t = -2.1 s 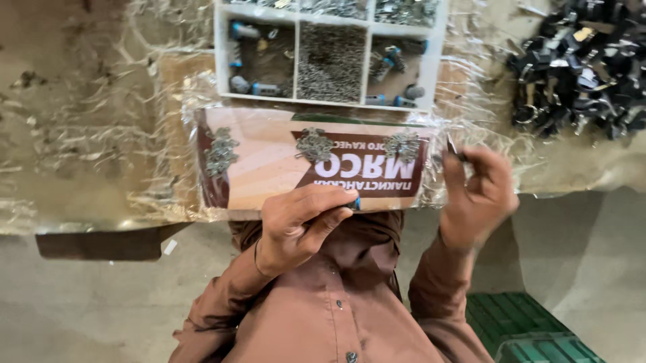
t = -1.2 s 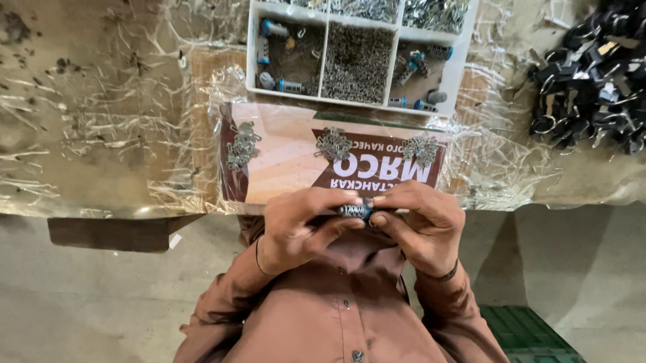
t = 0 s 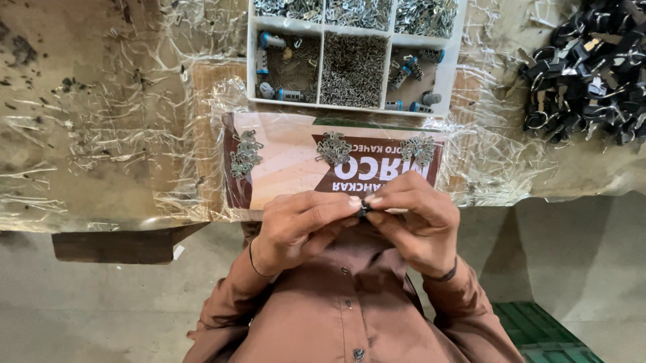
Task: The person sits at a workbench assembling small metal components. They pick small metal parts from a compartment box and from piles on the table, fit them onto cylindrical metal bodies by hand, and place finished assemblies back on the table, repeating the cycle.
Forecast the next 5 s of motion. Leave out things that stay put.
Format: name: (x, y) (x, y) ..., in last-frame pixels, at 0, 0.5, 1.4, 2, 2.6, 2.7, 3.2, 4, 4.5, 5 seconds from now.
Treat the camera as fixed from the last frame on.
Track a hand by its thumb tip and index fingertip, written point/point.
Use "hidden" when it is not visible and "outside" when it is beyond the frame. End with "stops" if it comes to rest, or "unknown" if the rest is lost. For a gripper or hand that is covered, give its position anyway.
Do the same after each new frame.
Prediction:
grey lock cylinder with blue cap: (357, 209) (329, 195) (360, 217) (313, 197) (332, 204) (335, 208) (346, 208) (348, 210) (349, 212) (342, 216)
black-headed key: (367, 207) (384, 175) (380, 172) (380, 172) (380, 172) (380, 172) (380, 172) (380, 172) (384, 211) (362, 211)
left hand: (342, 220)/(351, 208) (329, 204)/(325, 188) (348, 225)/(360, 201) (316, 204)/(306, 180) (330, 211)/(327, 189) (334, 213)/(332, 194) (331, 216)/(336, 205) (330, 211)/(340, 197) (348, 217)/(347, 201) (341, 224)/(338, 206)
right hand: (375, 214)/(378, 203) (384, 190)/(386, 181) (372, 215)/(379, 212) (336, 207)/(351, 177) (363, 232)/(366, 226) (379, 232)/(378, 223) (360, 215)/(370, 212) (384, 196)/(406, 178) (389, 217)/(395, 201) (364, 217)/(364, 202)

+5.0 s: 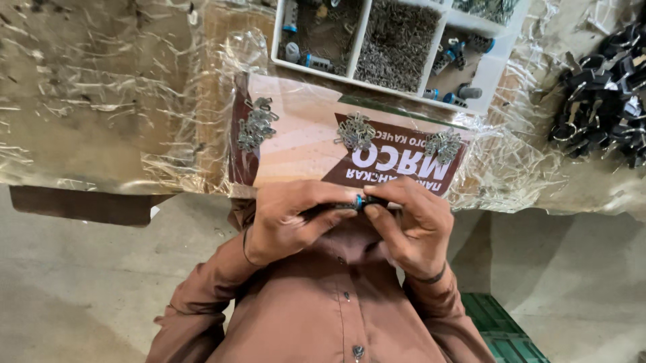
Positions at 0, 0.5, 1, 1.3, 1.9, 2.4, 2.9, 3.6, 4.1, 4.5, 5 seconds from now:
grey lock cylinder with blue cap: (445, 57) (445, 57) (445, 57) (445, 57) (441, 49) (431, 143) (395, 46) (395, 34) (411, 51) (421, 56) (418, 60)
left hand: (348, 211)/(348, 193) (311, 186)/(293, 159) (329, 185)/(318, 158) (330, 187)/(319, 163) (344, 177)/(336, 148) (404, 162)/(421, 105) (378, 90)/(380, 31) (376, 76)/(385, 16) (384, 97)/(393, 43) (387, 106)/(408, 47) (386, 108)/(414, 52)
right hand: (371, 207)/(374, 191) (461, 184)/(512, 108) (399, 187)/(418, 169) (357, 193)/(377, 166) (431, 83)/(438, 69) (416, 151)/(416, 139) (421, 76)/(434, 32) (382, 72)/(393, 47) (411, 73)/(407, 63) (411, 88)/(431, 59) (404, 93)/(423, 85)

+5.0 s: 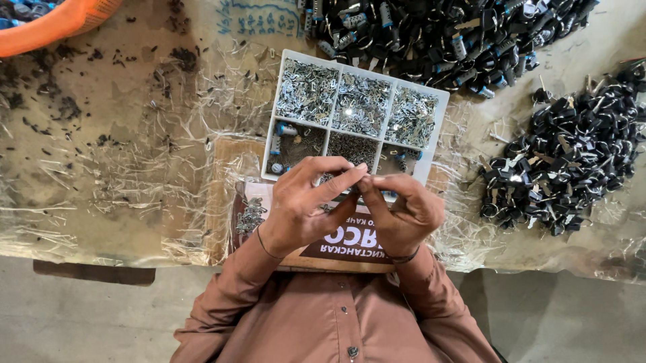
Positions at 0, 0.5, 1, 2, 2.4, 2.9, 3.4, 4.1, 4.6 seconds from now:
grey lock cylinder with blue cap: (356, 186) (350, 173) (347, 173) (347, 169) (349, 173) (353, 175) (353, 173) (345, 170) (347, 168)
left hand: (350, 197)/(362, 167) (347, 186)/(344, 157) (343, 186)/(343, 159) (347, 179)/(342, 154) (348, 185)/(346, 159) (348, 184)/(352, 161) (341, 186)/(349, 162) (343, 186)/(337, 155) (343, 180)/(342, 152)
right hand: (367, 181)/(379, 176) (355, 149)/(352, 143) (359, 169)/(362, 168) (366, 169)/(371, 158) (363, 174)/(369, 166) (364, 175)/(372, 168) (359, 176)/(367, 170) (359, 143)/(363, 137) (364, 173)/(363, 170)

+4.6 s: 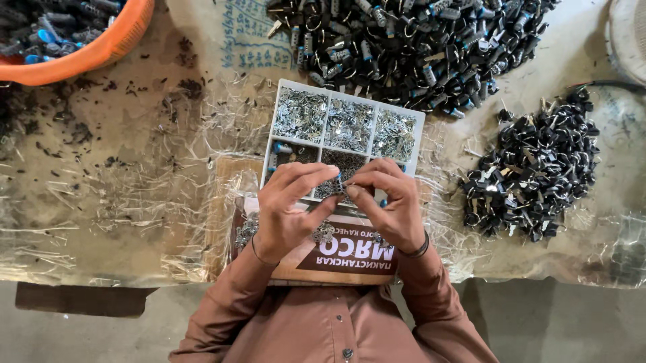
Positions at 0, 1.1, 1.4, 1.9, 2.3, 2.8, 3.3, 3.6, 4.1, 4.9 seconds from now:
right hand: (352, 190)/(351, 187) (335, 177)/(337, 167) (340, 166)/(344, 161) (340, 167)/(344, 158) (350, 165)/(352, 158) (342, 170)/(347, 160) (351, 170)/(357, 167) (348, 185)/(352, 181) (344, 185)/(345, 179) (343, 182)/(346, 177)

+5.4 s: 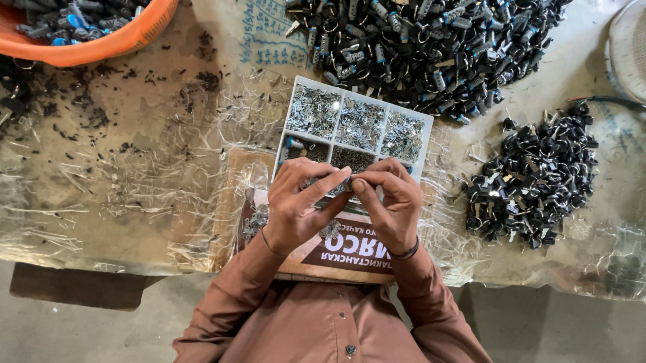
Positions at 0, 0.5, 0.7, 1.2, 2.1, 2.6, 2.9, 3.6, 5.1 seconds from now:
grey lock cylinder with blue cap: (347, 184) (349, 184) (348, 183) (343, 174) (341, 182) (340, 189) (335, 185) (336, 171) (301, 270)
black-headed key: hidden hidden hidden hidden hidden (520, 147) (520, 141) (484, 231) hidden
left hand: (348, 195)/(346, 170) (348, 195)/(348, 171) (350, 193)/(348, 171) (345, 186)/(340, 160) (344, 191)/(341, 167) (344, 197)/(337, 176) (340, 192)/(332, 171) (336, 179)/(331, 157) (308, 279)/(295, 260)
right hand: (357, 183)/(356, 178) (355, 185)/(358, 180) (364, 174)/(364, 174) (354, 166)/(359, 162) (348, 186)/(353, 183) (503, 140)/(517, 134) (510, 131)/(513, 126) (466, 215)/(467, 209) (354, 250)/(353, 244)

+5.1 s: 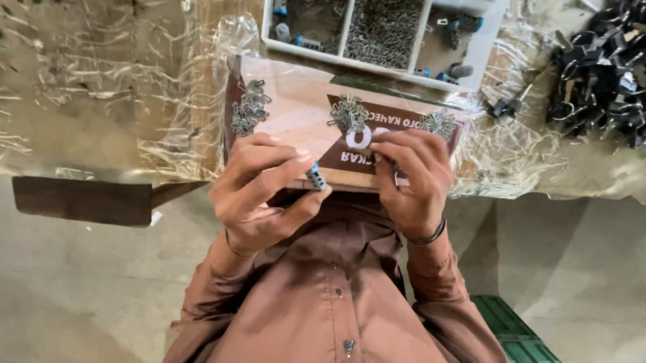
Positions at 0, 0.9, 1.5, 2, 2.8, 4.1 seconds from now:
grey lock cylinder with blue cap: (315, 175) (228, 190) (343, 216) (354, 217) (365, 238) (363, 224)
left hand: (324, 187)/(306, 161) (250, 201)/(207, 176) (346, 231)/(338, 197) (354, 229)/(351, 200) (361, 253)/(368, 225) (362, 233)/(366, 210)
right hand: (383, 155)/(382, 146) (273, 179)/(285, 121) (368, 231)/(370, 223) (389, 222)/(396, 217) (382, 239)/(389, 224) (383, 209)/(417, 177)

